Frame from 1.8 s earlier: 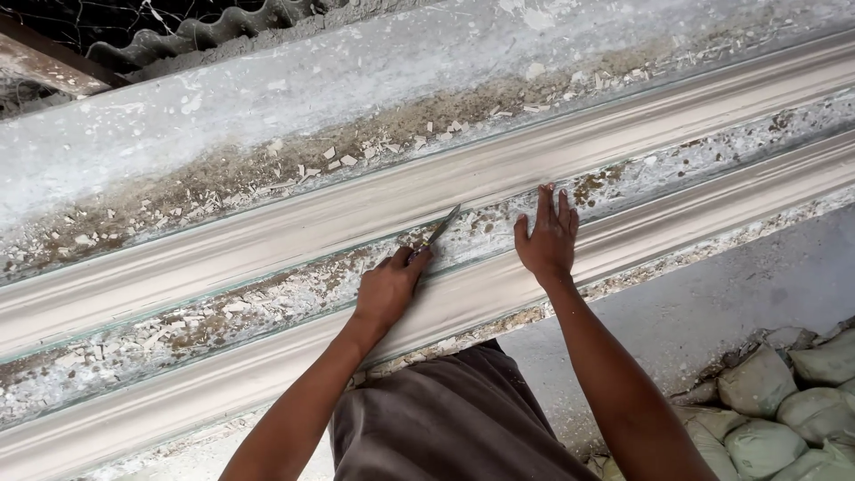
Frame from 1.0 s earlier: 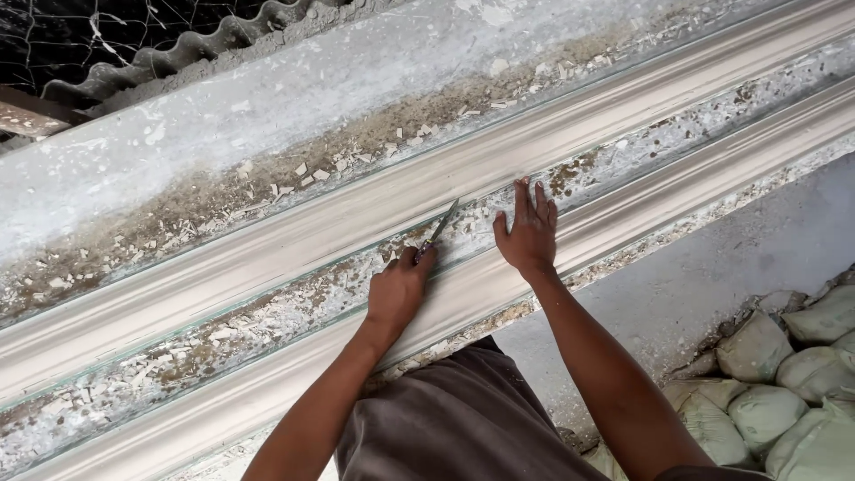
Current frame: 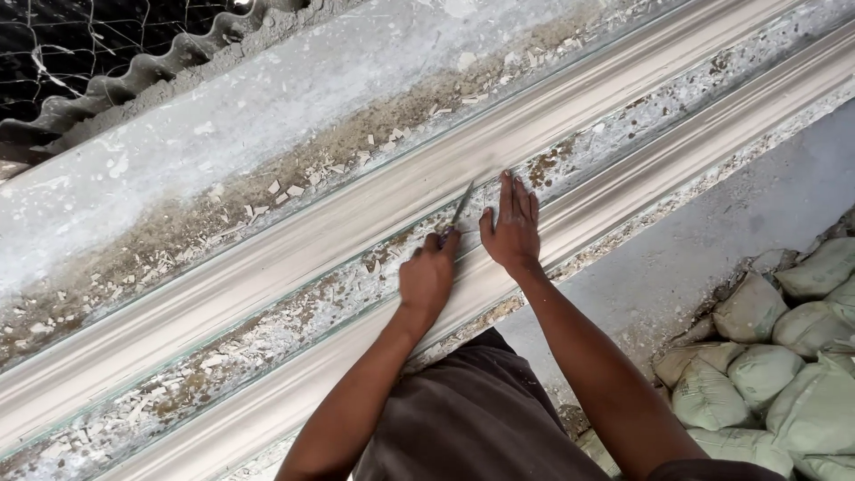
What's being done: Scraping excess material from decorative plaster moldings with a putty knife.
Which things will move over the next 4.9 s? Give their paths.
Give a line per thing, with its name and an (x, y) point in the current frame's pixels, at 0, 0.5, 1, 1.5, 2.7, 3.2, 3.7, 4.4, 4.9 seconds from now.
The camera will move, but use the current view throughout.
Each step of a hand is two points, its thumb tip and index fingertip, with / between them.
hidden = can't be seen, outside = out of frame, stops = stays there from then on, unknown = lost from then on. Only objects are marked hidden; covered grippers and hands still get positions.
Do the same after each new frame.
metal putty knife: (460, 208) (474, 195) (505, 179) (519, 175) (586, 141) (602, 135) (525, 173) (621, 125) (614, 135)
left hand: (444, 254)/(455, 231) (455, 247)/(465, 220) (492, 224)/(495, 202) (511, 222)/(513, 201) (567, 191)/(579, 164) (580, 182)/(593, 157) (508, 215)/(517, 196) (602, 168)/(615, 147) (597, 179)/(603, 157)
right hand: (487, 211)/(508, 173) (492, 214)/(514, 172) (616, 139)/(640, 104) (634, 130)/(648, 97) (636, 133)/(646, 101) (637, 134)/(646, 103) (636, 135)/(644, 104) (639, 136)/(662, 97) (641, 139)/(656, 104)

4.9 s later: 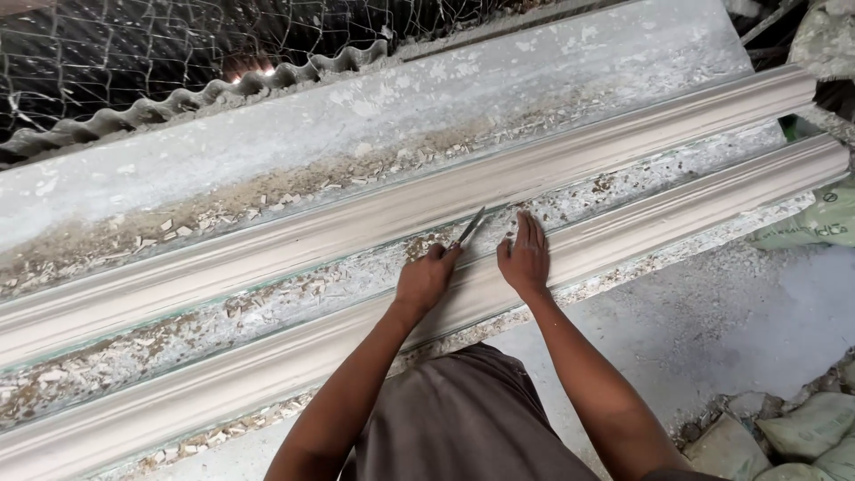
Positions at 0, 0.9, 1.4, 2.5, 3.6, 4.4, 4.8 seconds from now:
metal putty knife: (469, 228) (417, 239) (430, 243) (481, 236) (503, 225) (530, 221) (578, 206)
left hand: (448, 265)/(459, 247) (413, 286)/(411, 261) (428, 275)/(418, 265) (471, 270)/(476, 252) (490, 259)/(495, 243) (516, 256)/(522, 241) (560, 241)/(569, 225)
right hand: (506, 238)/(522, 210) (498, 299)/(499, 271) (621, 265)/(618, 248) (638, 210)/(644, 181) stops

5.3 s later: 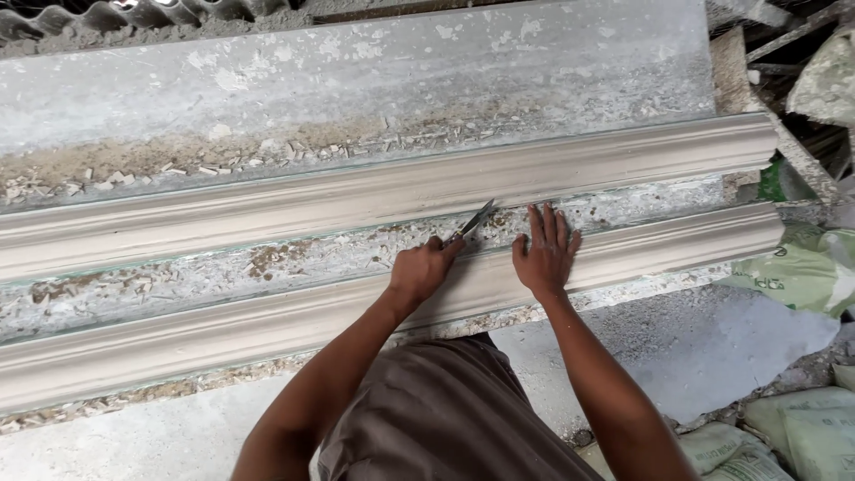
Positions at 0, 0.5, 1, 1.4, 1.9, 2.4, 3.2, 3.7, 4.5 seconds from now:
metal putty knife: (474, 220) (486, 219) (478, 219) (493, 223) (488, 220) (459, 249) (382, 240) (378, 237) (427, 250)
left hand: (451, 254)/(462, 237) (458, 253)/(475, 237) (449, 253)/(466, 235) (462, 254)/(484, 234) (460, 254)/(478, 237) (419, 280)/(436, 254) (394, 273)/(373, 268) (393, 272)/(370, 266) (415, 271)/(407, 250)
right hand: (524, 236)/(533, 205) (522, 237)/(539, 205) (522, 236)/(540, 205) (521, 237)/(539, 206) (517, 238)/(538, 206) (504, 241)/(513, 212) (506, 222)/(497, 197) (503, 223)/(494, 190) (622, 230)/(640, 204)

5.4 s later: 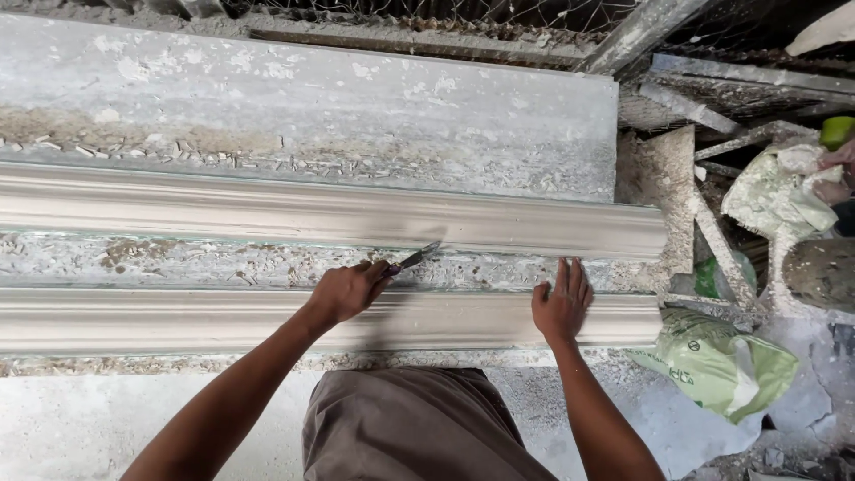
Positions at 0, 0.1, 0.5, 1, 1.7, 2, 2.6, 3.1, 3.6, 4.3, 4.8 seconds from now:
metal putty knife: (412, 259) (404, 257) (431, 263) (427, 259) (486, 260) (494, 262) (504, 266) (497, 270) (516, 269) (518, 266) (529, 265)
left hand: (387, 281)/(386, 260) (380, 280)/(376, 264) (407, 284)/(405, 264) (401, 284)/(397, 264) (463, 283)/(455, 271) (470, 283)/(463, 272) (481, 290)/(474, 277) (478, 293)/(470, 278) (496, 292)/(488, 279) (501, 289)/(488, 282) (509, 288)/(496, 282)

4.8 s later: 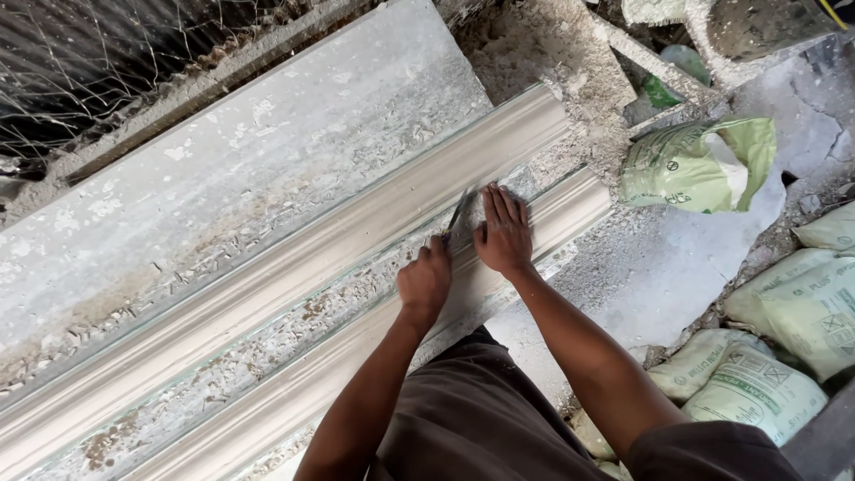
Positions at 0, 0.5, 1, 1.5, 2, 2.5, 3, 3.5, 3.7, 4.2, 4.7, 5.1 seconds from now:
metal putty knife: (456, 214) (467, 212) (464, 213) (499, 206) (500, 200) (492, 203) (504, 193) (539, 176) (529, 179) (524, 187) (544, 170) (545, 172)
left hand: (449, 247)/(436, 247) (460, 243)/(447, 241) (457, 246)/(444, 239) (491, 248)/(496, 232) (492, 240)/(496, 224) (485, 242)/(488, 228) (498, 230)/(501, 218) (530, 214)/(534, 200) (521, 217)/(524, 205) (513, 223)/(519, 207) (537, 205)/(539, 197) (541, 206)/(539, 194)
right hand: (482, 225)/(490, 187) (481, 231)/(493, 190) (483, 228)/(500, 184) (579, 168)/(597, 133) (581, 168)/(596, 129) (579, 166)/(595, 125) (576, 168)/(597, 127) (573, 170)/(595, 127) stops

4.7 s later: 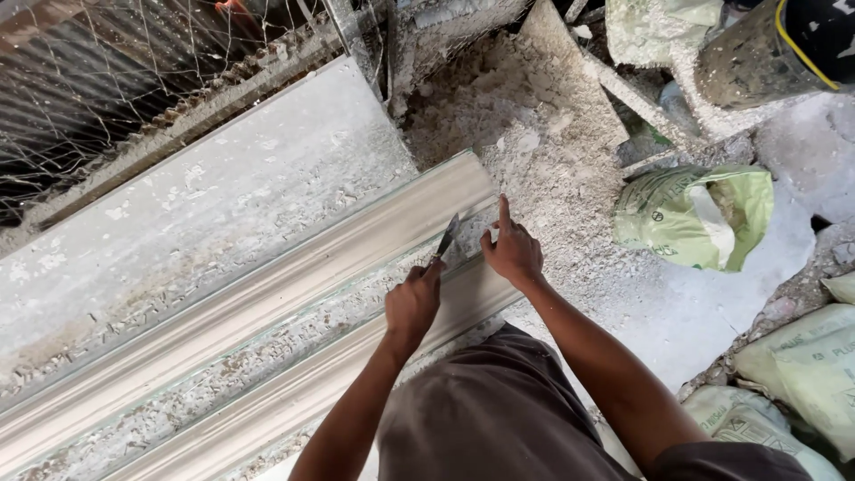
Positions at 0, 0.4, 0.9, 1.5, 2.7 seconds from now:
metal putty knife: (446, 239) (451, 239) (468, 231) (461, 234) (458, 240)
left hand: (436, 275)/(442, 264) (444, 273)/(447, 260) (464, 265)/(471, 252) (454, 266)/(459, 256) (455, 276)/(459, 262)

